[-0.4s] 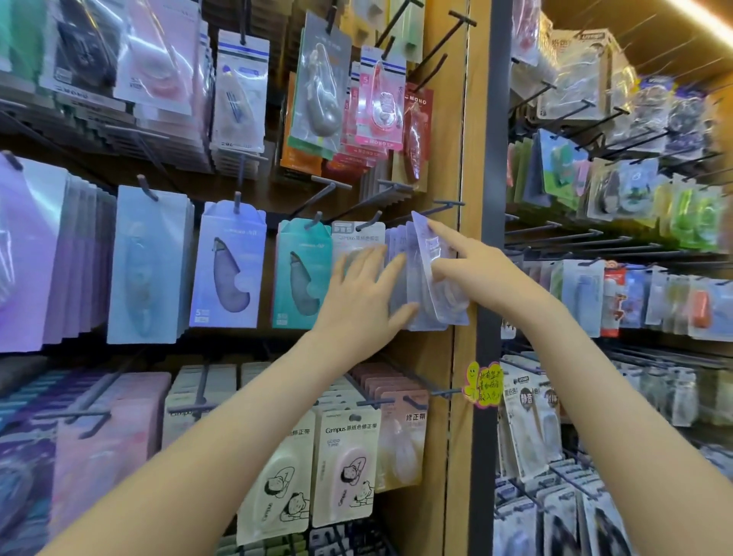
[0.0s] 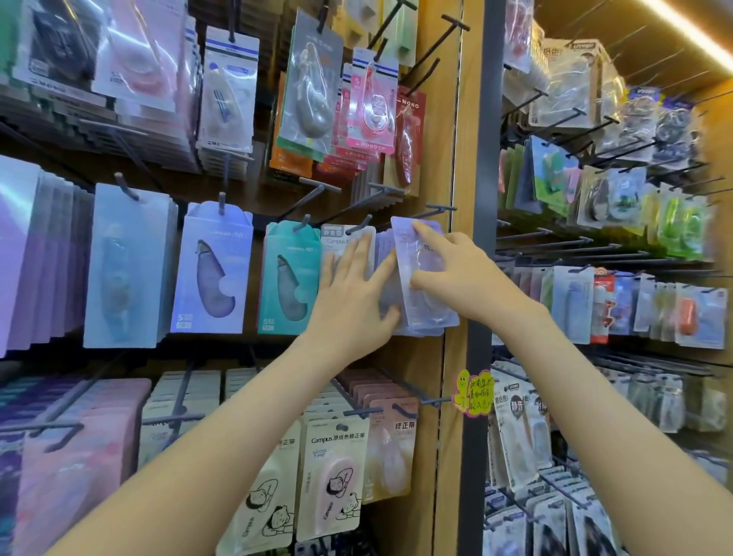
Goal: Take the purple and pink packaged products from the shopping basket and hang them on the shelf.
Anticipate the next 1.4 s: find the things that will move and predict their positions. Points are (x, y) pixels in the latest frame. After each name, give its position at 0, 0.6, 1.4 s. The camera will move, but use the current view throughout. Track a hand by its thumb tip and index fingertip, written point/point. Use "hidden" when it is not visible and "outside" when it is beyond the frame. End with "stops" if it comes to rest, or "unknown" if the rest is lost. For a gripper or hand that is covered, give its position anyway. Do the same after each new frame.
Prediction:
purple correction tape package: (424, 274) (428, 278) (410, 285)
left hand: (400, 300)/(399, 239) (394, 279)/(393, 227) (339, 306)/(341, 253)
right hand: (410, 267)/(415, 213) (412, 269)/(411, 213) (391, 288)/(410, 236)

